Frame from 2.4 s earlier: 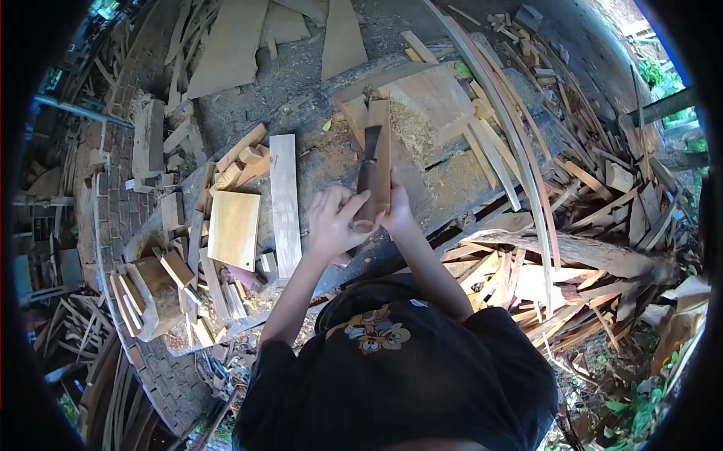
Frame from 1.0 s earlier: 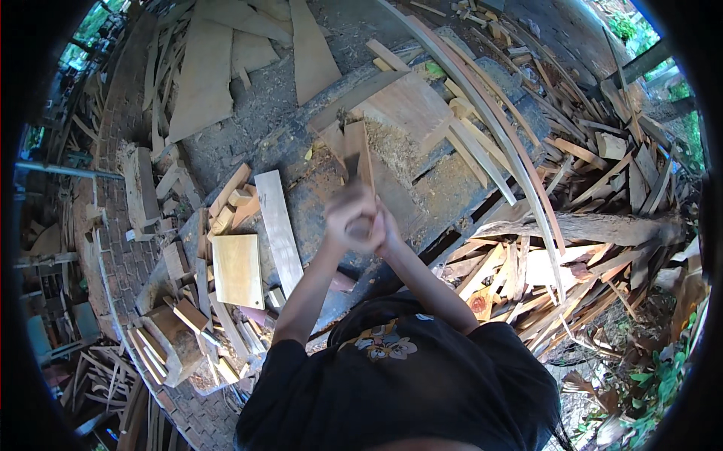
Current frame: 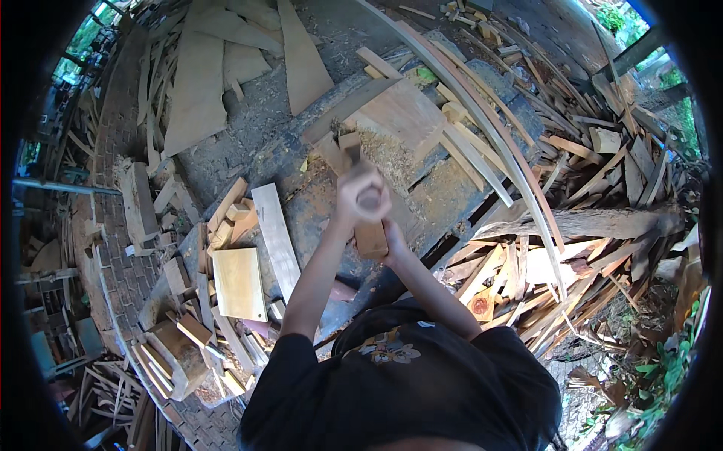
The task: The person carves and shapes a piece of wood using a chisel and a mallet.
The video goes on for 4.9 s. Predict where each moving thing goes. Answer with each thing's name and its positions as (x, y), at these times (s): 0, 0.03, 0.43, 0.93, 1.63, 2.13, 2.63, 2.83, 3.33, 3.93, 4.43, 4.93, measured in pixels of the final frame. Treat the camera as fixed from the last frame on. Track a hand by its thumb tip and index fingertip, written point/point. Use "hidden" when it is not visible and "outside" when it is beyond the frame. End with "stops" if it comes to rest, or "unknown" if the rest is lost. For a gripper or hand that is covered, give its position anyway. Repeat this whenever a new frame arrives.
wooden-handled chisel: (360, 175) (363, 184) (359, 165) (358, 182) (353, 297) (352, 227) (359, 169) (354, 183) (362, 228) (341, 292) (355, 177) (358, 194)
left hand: (383, 190)/(373, 193) (387, 203)/(376, 205) (386, 180)/(376, 182) (386, 205)/(375, 205) (377, 354)/(368, 344) (366, 254)/(367, 254) (389, 188)/(380, 189) (381, 209)/(370, 211) (381, 262)/(375, 259) (352, 344)/(354, 342) (379, 200)/(370, 201) (377, 219)/(368, 221)

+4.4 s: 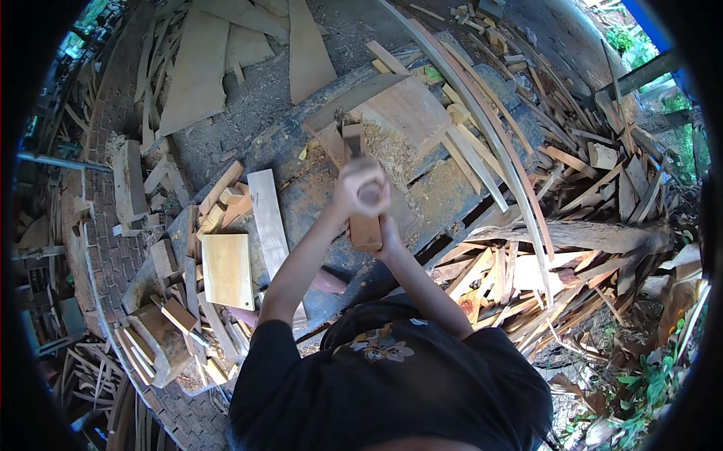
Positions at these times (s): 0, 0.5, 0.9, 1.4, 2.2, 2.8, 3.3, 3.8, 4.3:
wooden-handled chisel: (360, 167) (363, 184) (350, 232) (347, 293) (361, 266) (355, 265) (359, 189) (320, 239) (353, 275)
long brown wood block: (360, 189) (360, 185) (364, 184) (372, 179) (378, 177) (376, 180) (374, 179) (357, 181) (365, 184)
left hand: (382, 192)/(373, 192) (380, 210)/(371, 211) (367, 268)/(358, 269) (354, 364)/(346, 350) (371, 314)/(362, 308) (368, 307)/(362, 305) (375, 195)/(367, 198) (339, 270)/(330, 267) (361, 324)/(352, 317)
right hand: (377, 198)/(352, 204) (377, 200)/(353, 206) (380, 195)/(356, 199) (386, 191)/(359, 205) (398, 193)/(364, 196) (392, 199)/(366, 201) (387, 198)/(362, 200) (352, 215)/(360, 213) (378, 203)/(359, 202)

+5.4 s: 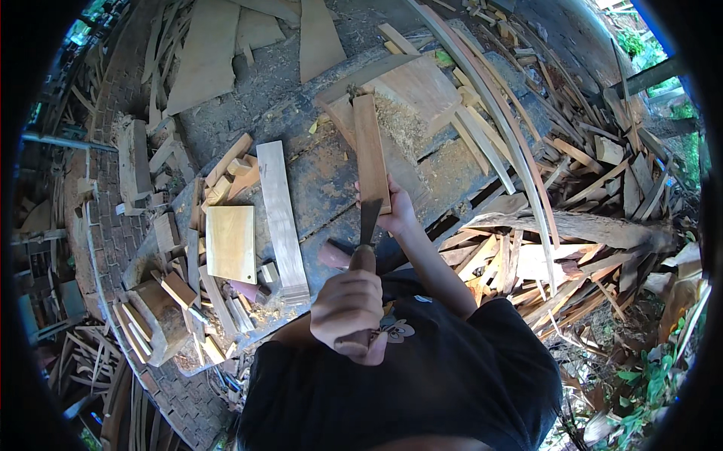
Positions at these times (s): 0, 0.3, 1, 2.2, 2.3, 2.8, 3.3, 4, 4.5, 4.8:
wooden-handled chisel: (361, 268) (362, 198) (371, 213) (380, 209) (375, 245) (387, 174) (386, 156) (379, 137) (375, 134) (376, 149)
left hand: (386, 327)/(374, 316) (387, 215)/(379, 217) (395, 250)/(385, 248) (406, 248)/(396, 245) (398, 291)/(390, 286) (414, 216)/(403, 207) (412, 189)/(405, 189) (407, 167)/(397, 166) (403, 160)/(395, 160) (402, 177)/(390, 174)
right hand: (389, 174)/(364, 174) (387, 174)/(363, 172) (387, 172)/(363, 173) (395, 170)/(373, 169) (390, 172)/(366, 172) (397, 176)/(373, 174) (411, 174)/(382, 165) (401, 170)/(380, 170) (399, 174)/(376, 173) (399, 177)/(377, 176)

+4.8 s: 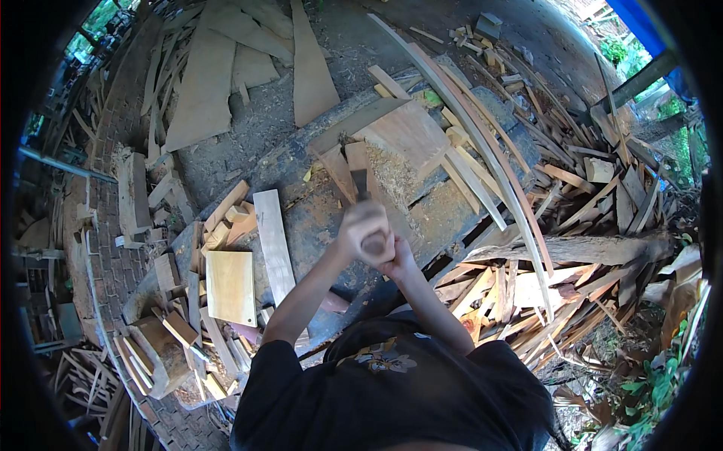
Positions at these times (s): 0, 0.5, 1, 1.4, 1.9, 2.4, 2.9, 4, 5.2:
wooden-handled chisel: (365, 206) (369, 179) (366, 168) (357, 206) (362, 233) (347, 157) (352, 184) (370, 207) (366, 172)
long brown wood block: (366, 198) (372, 205) (370, 207) (372, 203) (370, 201) (364, 213) (364, 206) (365, 198) (365, 210)
left hand: (391, 231)/(379, 230) (400, 204)/(387, 198) (394, 184)/(382, 186) (377, 228)/(367, 231) (385, 265)/(374, 266) (371, 169)/(361, 175) (372, 199)/(362, 202) (402, 231)/(388, 231) (390, 194)/(379, 193)

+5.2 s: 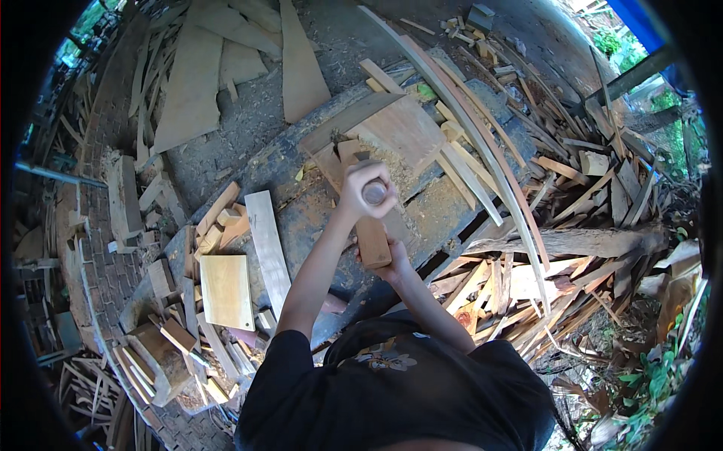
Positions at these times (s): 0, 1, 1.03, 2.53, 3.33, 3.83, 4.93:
wooden-handled chisel: (367, 174) (364, 222) (362, 210) (360, 165) (376, 219) (376, 247) (396, 261)
long brown wood block: (365, 210) (361, 195) (360, 198) (363, 209) (360, 206) (359, 198) (355, 196)
left hand: (392, 196)/(381, 195) (386, 254)/(378, 253) (386, 239)/(377, 239) (391, 188)/(379, 188) (412, 256)/(405, 247) (407, 293)/(400, 290) (339, 214)/(373, 218)
right hand: (380, 230)/(360, 229) (385, 227)/(365, 226) (383, 228)/(365, 227) (381, 229)/(361, 229) (396, 239)/(377, 237) (386, 227)/(368, 223) (382, 247)/(375, 245)

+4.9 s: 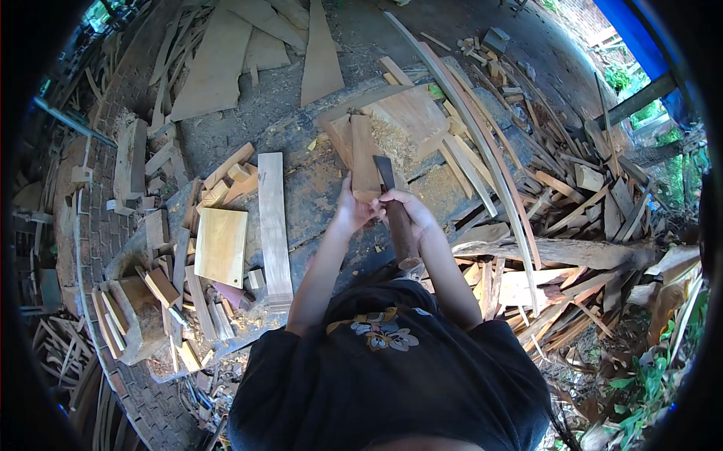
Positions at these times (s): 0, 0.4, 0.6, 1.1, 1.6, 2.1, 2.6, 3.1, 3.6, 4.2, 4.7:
wooden-handled chisel: (396, 214) (411, 201) (419, 199) (428, 175) (422, 190) (417, 190) (421, 208) (413, 184) (404, 166) (392, 143) (395, 143)
long brown wood block: (364, 158) (364, 159) (360, 157) (363, 158) (373, 158) (376, 165) stops
left hand: (348, 172)/(378, 181) (349, 170)/(379, 184) (342, 170)/(372, 178) (342, 172)/(374, 183) (354, 177)/(386, 178) (370, 189)/(390, 187) (360, 188)/(386, 185) (360, 189)/(387, 185) (361, 185)/(388, 183) (363, 188)/(390, 189) (366, 187)/(395, 193)
right hand: (384, 198)/(378, 197) (412, 185)/(404, 190) (426, 181)/(410, 182) (414, 168)/(423, 166) (414, 174)/(424, 184) (398, 188)/(413, 190) (420, 216)/(432, 216) (401, 173)/(410, 179) (389, 158)/(398, 159) (380, 132)/(391, 136) (385, 134)/(393, 137)

